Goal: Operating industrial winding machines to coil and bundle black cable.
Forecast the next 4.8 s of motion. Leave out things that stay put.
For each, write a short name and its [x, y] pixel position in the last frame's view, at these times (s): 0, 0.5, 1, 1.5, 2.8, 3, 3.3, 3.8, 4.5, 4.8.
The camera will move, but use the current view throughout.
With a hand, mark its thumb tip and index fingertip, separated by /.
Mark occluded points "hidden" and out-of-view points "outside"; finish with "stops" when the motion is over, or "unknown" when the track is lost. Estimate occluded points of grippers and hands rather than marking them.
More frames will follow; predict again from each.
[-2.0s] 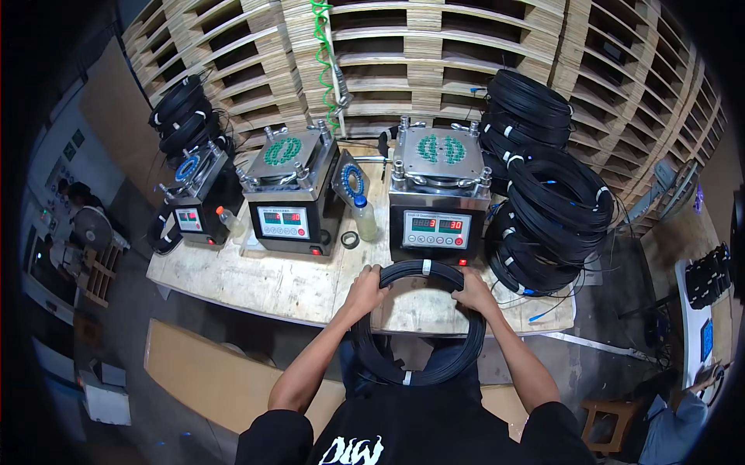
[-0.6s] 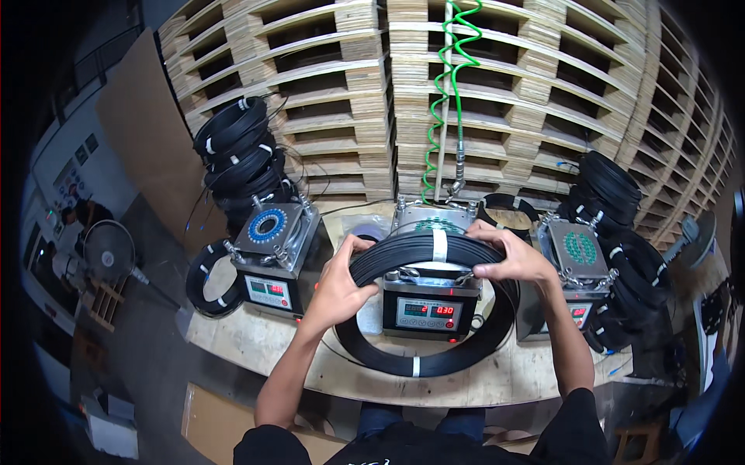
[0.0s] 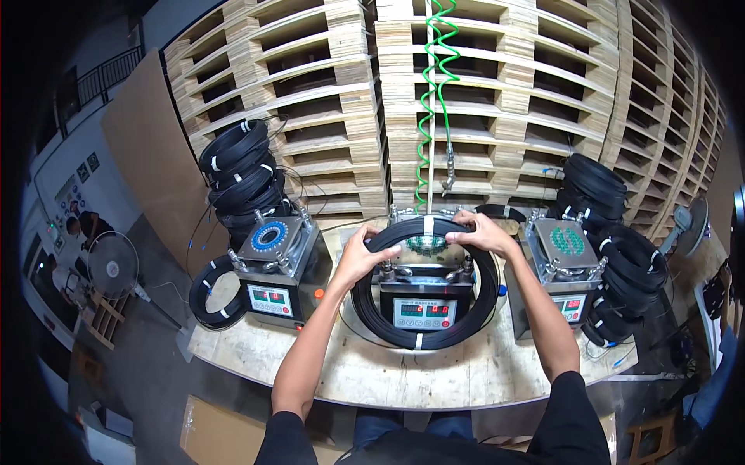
left hand: [399, 250]/[381, 238] [393, 233]/[391, 236] [406, 216]/[409, 214] [416, 212]/[416, 207] [420, 194]/[420, 186] [430, 205]/[431, 204] [433, 204]/[431, 211] [437, 207]/[438, 210] [415, 210]/[415, 205] [415, 215]/[414, 209]
right hand: [447, 237]/[453, 232] [454, 242]/[453, 231] [441, 215]/[434, 202] [454, 210]/[453, 221] [467, 187]/[460, 180] [467, 188]/[462, 186] [468, 178]/[468, 169] [440, 199]/[436, 197] [439, 228]/[439, 220] [439, 227]/[440, 223]

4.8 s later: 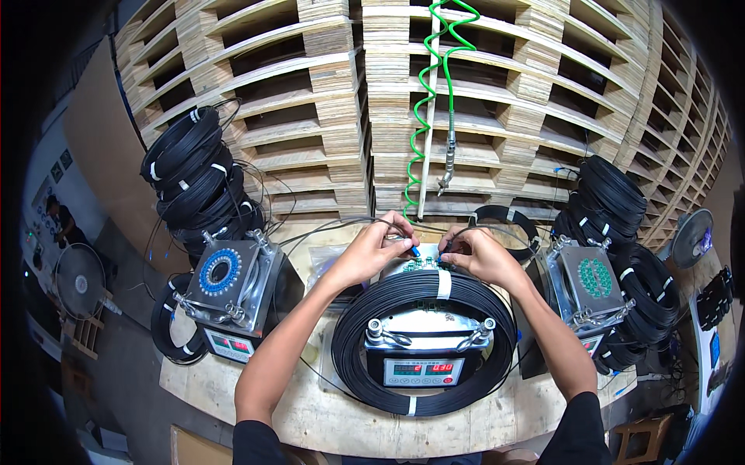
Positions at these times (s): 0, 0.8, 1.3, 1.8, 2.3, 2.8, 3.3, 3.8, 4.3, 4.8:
left hand: [410, 243]/[409, 233] [415, 253]/[414, 248] [427, 253]/[418, 247] [427, 253]/[418, 244] [426, 260]/[418, 249] [426, 263]/[420, 253] [423, 260]/[430, 237] [435, 258]/[436, 241] [441, 256]/[429, 242] [443, 251]/[432, 244]
right hand: [443, 259]/[444, 251] [441, 264]/[440, 250] [445, 267]/[443, 256] [442, 266]/[443, 255] [442, 265]/[443, 254] [442, 265]/[443, 252] [467, 224]/[461, 214] [462, 216]/[466, 225] [476, 216]/[473, 223] [474, 216]/[470, 210]

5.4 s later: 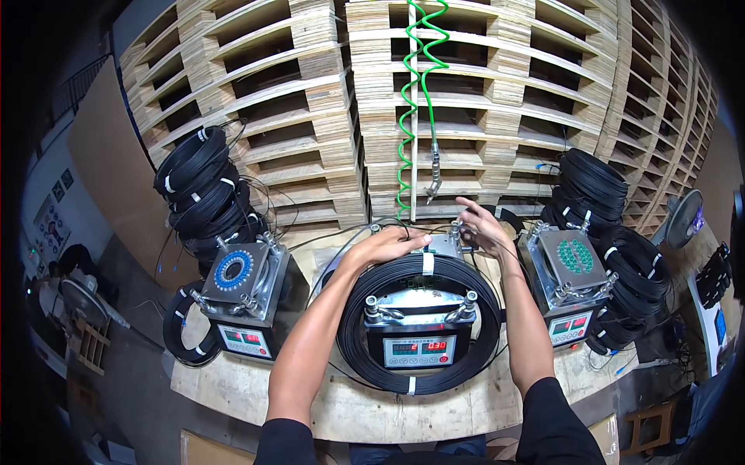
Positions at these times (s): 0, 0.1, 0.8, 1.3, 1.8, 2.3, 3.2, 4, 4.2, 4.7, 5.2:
left hand: [429, 240]/[423, 239] [429, 241]/[423, 237] [373, 217]/[379, 199] [406, 223]/[409, 222] [361, 211]/[363, 215] [363, 212]/[366, 217] [374, 243]/[362, 224] [368, 324]/[371, 318] [358, 318]/[362, 310] [359, 325]/[351, 319] [360, 325]/[351, 315]
right hand: [461, 213]/[458, 203] [461, 215]/[455, 203] [467, 230]/[468, 215] [464, 243]/[461, 235] [451, 246]/[450, 240] [458, 246]/[457, 242] stops

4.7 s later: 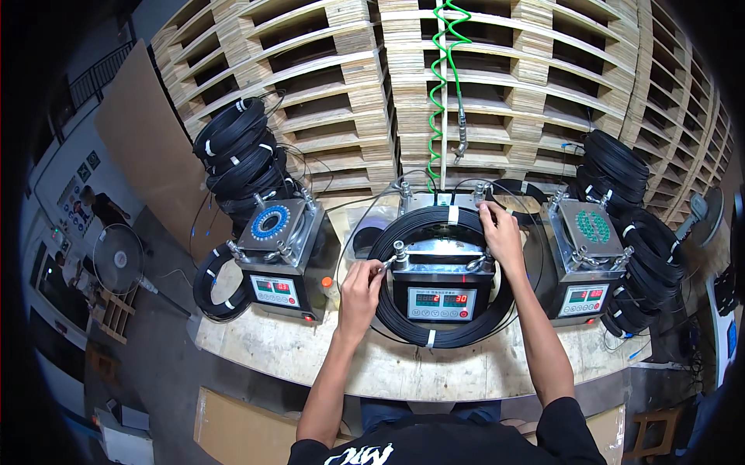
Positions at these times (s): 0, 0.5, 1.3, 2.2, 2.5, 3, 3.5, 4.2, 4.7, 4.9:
left hand: [387, 270]/[379, 263] [387, 270]/[379, 261] [386, 268]/[381, 266] [385, 264]/[380, 266] [386, 266]/[380, 267] [385, 261]/[381, 261] [385, 262]/[382, 262] [388, 268]/[384, 259] [399, 174]/[396, 180] [401, 176]/[403, 187]
right hand: [483, 207]/[482, 205] [485, 208]/[482, 207] [507, 270]/[509, 265] [506, 265]/[507, 265] [503, 266]/[507, 267] [459, 313]/[471, 279] [461, 312]/[469, 281] [505, 269]/[509, 265] [490, 175]/[487, 183] [486, 176]/[484, 187]

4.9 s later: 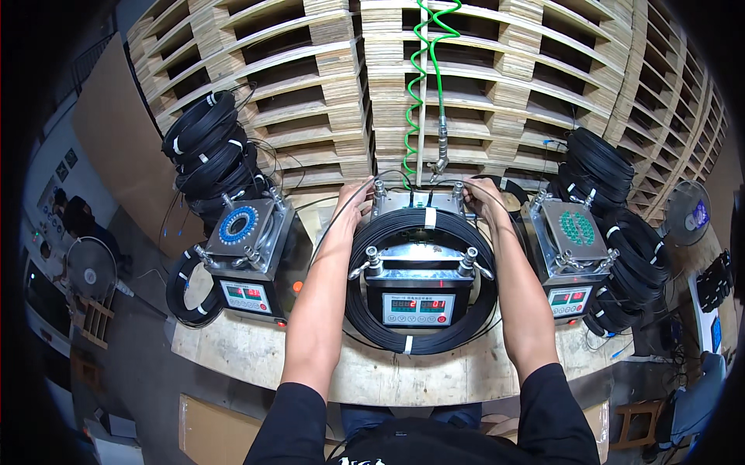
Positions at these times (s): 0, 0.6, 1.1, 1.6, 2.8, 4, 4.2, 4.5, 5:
left hand: [371, 173]/[373, 184] [384, 187]/[364, 181] [382, 189]/[387, 196] [385, 192]/[384, 198] [388, 203]/[387, 202] [394, 184]/[393, 186] [383, 181]/[374, 176] [388, 182]/[373, 177] [370, 179]/[376, 188]
right hand: [461, 173]/[459, 184] [449, 184]/[452, 180] [451, 186]/[449, 190] [451, 186]/[452, 188] [451, 191]/[453, 183] [450, 182]/[449, 186] stops

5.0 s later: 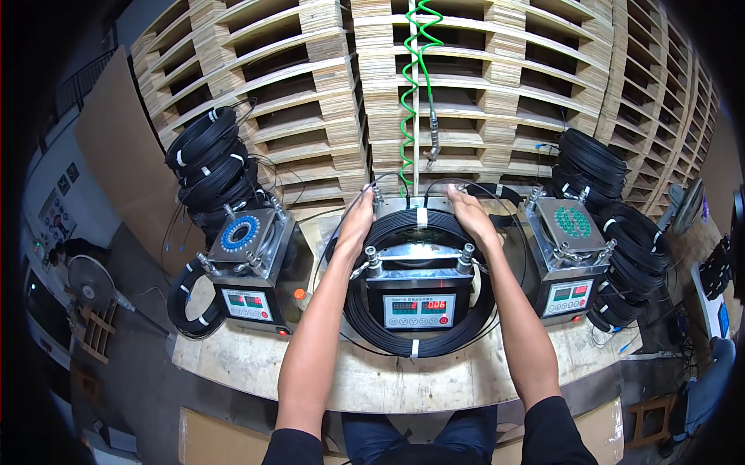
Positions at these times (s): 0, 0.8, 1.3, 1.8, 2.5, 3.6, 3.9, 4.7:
left hand: [369, 185]/[376, 196] [374, 190]/[377, 202] [380, 198]/[384, 205] [386, 199]/[391, 207] [387, 198]/[383, 202] [382, 190]/[385, 205] [383, 194]/[383, 201] [384, 196]/[381, 203]
right hand: [449, 185]/[446, 186] [450, 183]/[437, 202] [450, 191]/[449, 211] [449, 190]/[446, 205] [456, 186]/[449, 197] [452, 186]/[447, 198] [459, 182]/[447, 195] [453, 190]/[453, 195]

